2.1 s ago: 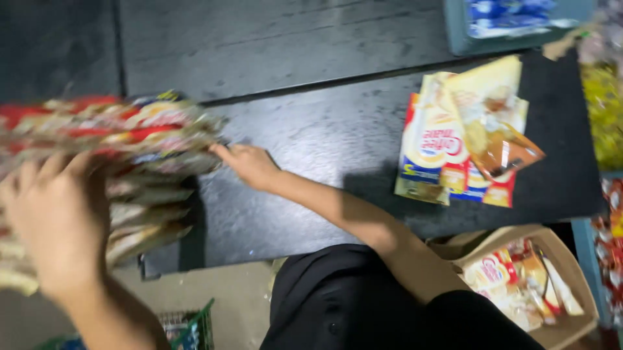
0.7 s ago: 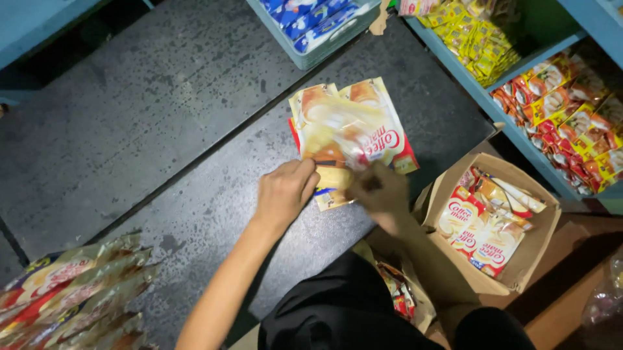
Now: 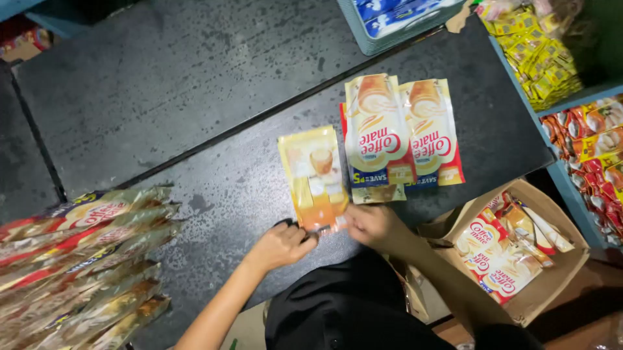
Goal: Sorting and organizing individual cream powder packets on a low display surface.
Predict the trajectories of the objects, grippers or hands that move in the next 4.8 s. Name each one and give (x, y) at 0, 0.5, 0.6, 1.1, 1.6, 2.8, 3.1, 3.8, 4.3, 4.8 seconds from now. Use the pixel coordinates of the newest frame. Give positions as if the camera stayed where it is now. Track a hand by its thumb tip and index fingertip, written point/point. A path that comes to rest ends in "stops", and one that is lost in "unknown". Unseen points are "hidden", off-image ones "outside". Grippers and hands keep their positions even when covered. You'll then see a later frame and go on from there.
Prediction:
red and cream Coffee mate packet: (314, 178) (313, 169) (312, 166) (311, 189) (311, 183) (317, 183) (324, 182) (338, 138) (335, 154) (341, 171)
left hand: (307, 236)/(303, 237) (302, 184)/(279, 162) (308, 187)/(291, 166) (298, 199)/(293, 181) (276, 203)/(266, 206) (287, 203)/(283, 194) (277, 200)/(275, 198) (222, 212)/(222, 208) (310, 185)/(293, 140) (323, 225)/(299, 188)
right hand: (352, 224)/(355, 218) (322, 188)/(323, 163) (317, 191)/(314, 165) (334, 170)/(338, 164) (341, 167)/(346, 165) (340, 179)/(335, 170) (343, 181)/(334, 171) (351, 159)/(352, 157) (345, 165)/(339, 158) (330, 199)/(331, 178)

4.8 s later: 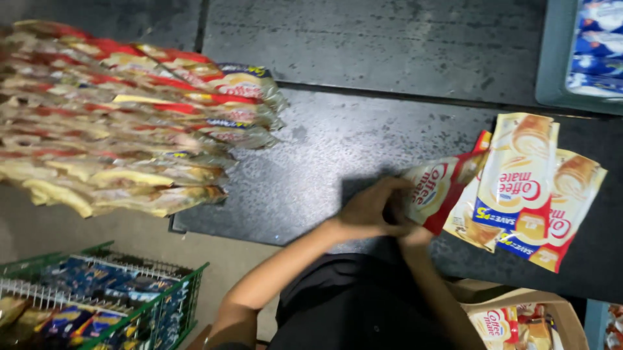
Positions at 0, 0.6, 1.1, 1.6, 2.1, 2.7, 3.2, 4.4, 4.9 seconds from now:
red and cream Coffee mate packet: (438, 191) (340, 190) (269, 163) (248, 168) (248, 161) (239, 169) stops
Coffee mate packet with blue promo band: (518, 177) (518, 177) (518, 177) (518, 177) (518, 177) (518, 177) (515, 186) (482, 233) (470, 212)
left hand: (405, 223)/(403, 180) (319, 198)/(320, 182) (270, 195)/(239, 177) (269, 200)/(237, 178) (282, 201)/(249, 176) (276, 196)/(236, 179) (357, 188)/(354, 177) (506, 248)/(504, 231) (465, 211)/(473, 206)
right hand: (405, 207)/(418, 191) (340, 202)/(344, 183) (271, 181)/(278, 163) (268, 176)/(271, 165) (274, 172)/(277, 168) (268, 178)/(265, 165) (499, 207)/(539, 184) (559, 269)/(577, 265) (537, 254)/(549, 242)

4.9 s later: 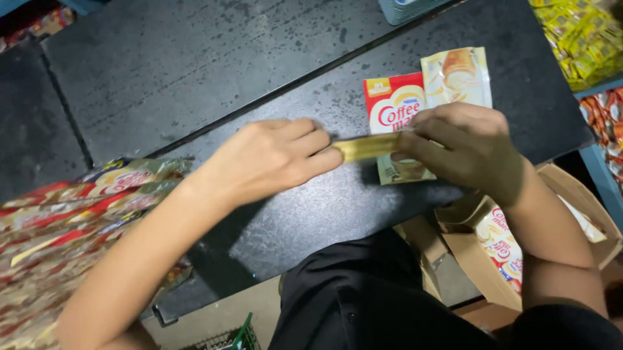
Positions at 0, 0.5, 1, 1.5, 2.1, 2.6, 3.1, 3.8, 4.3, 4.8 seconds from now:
Coffee mate packet with blue promo band: (366, 148) (341, 171) (342, 176) (356, 190) (325, 162) (326, 169) (295, 200) (212, 231) (204, 242) (195, 258)
left hand: (320, 164)/(319, 158) (323, 234)/(330, 225) (350, 157)/(360, 146) (335, 179)/(340, 167) (285, 192)/(283, 176) (279, 192)/(287, 184) (229, 240)/(237, 230) (191, 274)/(165, 274) (189, 276)/(157, 285) (176, 290)/(160, 309)
right hand: (402, 160)/(399, 147) (370, 234)/(369, 224) (369, 188)/(368, 183) (355, 177)/(353, 112) (311, 184)/(309, 168) (312, 193)/(305, 172) (279, 227)/(270, 209) (209, 259)/(206, 248) (193, 267)/(185, 251) (198, 269)/(182, 247)

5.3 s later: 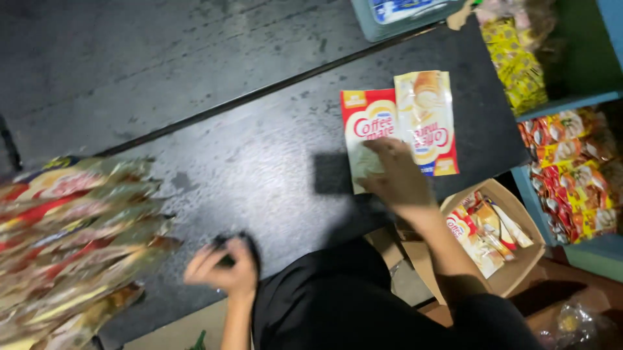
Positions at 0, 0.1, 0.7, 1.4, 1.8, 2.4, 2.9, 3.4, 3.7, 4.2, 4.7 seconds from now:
red and cream Coffee mate packet: (372, 139) (372, 139) (375, 120) (338, 140) (319, 138) (309, 178) (311, 159) (295, 173) (297, 172) (263, 241) (173, 288)
left hand: (233, 240)/(222, 252) (290, 219)/(282, 220) (380, 168)/(373, 162) (340, 176)/(333, 174) (313, 197)/(308, 203) (276, 176)/(265, 172) (260, 175)/(257, 171) (249, 198)/(244, 189) (245, 197)/(246, 191) (214, 262)/(216, 257) (159, 302)/(154, 298)
right hand: (358, 181)/(365, 146) (389, 189)/(397, 145) (410, 160)/(422, 159) (381, 159)/(385, 154) (360, 170)/(364, 168) (346, 160)/(345, 145) (352, 140)/(355, 142) (323, 161)/(320, 155) (321, 162)/(318, 157) (304, 216)/(298, 208) (216, 261)/(209, 257)

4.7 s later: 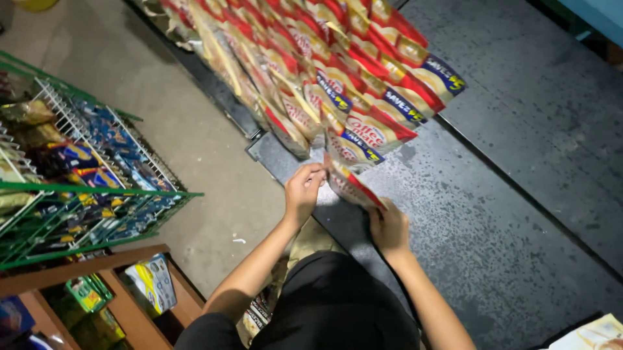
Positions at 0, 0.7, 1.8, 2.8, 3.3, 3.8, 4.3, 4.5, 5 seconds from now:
red and cream Coffee mate packet: (351, 185) (332, 165) (323, 158) (319, 176) stops
Coffee mate packet with blue promo band: (596, 337) (596, 337) (596, 337) (596, 337) (596, 337) (596, 337) (596, 337) (596, 337) outside
left hand: (323, 176)/(325, 171) (316, 174)/(309, 161) (231, 103)/(230, 99) (186, 19)/(185, 22) (187, 78)/(193, 79) (471, 306)/(493, 303) (470, 332)/(489, 322) outside/(597, 342) (588, 341)/(600, 331)
right hand: (371, 208)/(371, 201) (350, 185)/(352, 183) (341, 191)/(351, 180) (338, 204)/(340, 189) (358, 236)/(362, 219) (394, 282)/(399, 268) (463, 349)/(488, 342) outside outside

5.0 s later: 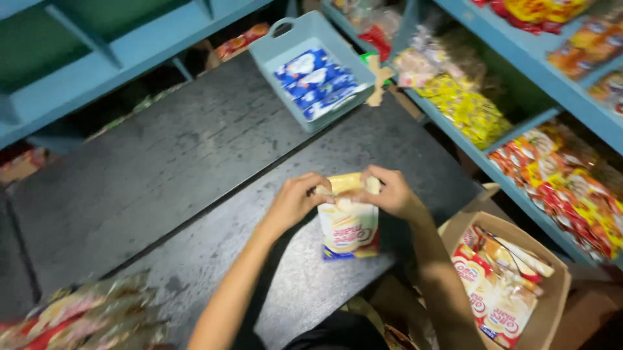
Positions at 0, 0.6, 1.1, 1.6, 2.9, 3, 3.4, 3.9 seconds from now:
Coffee mate packet with blue promo band: (349, 217) (297, 217) (281, 244) (287, 244) (265, 242) (266, 241) (276, 243) (272, 235)
left hand: (331, 199)/(325, 187) (249, 244)/(249, 236) outside/(241, 343) outside (249, 263)/(246, 244) (249, 264)/(245, 246) (248, 271)/(240, 264) (264, 275)/(243, 256)
right hand: (355, 195)/(363, 179) (312, 220)/(318, 224) (314, 298)/(316, 287) (315, 209)/(318, 198) (274, 245)/(273, 231) (276, 244)/(273, 228) (298, 239)/(292, 230) (284, 243)/(294, 212)

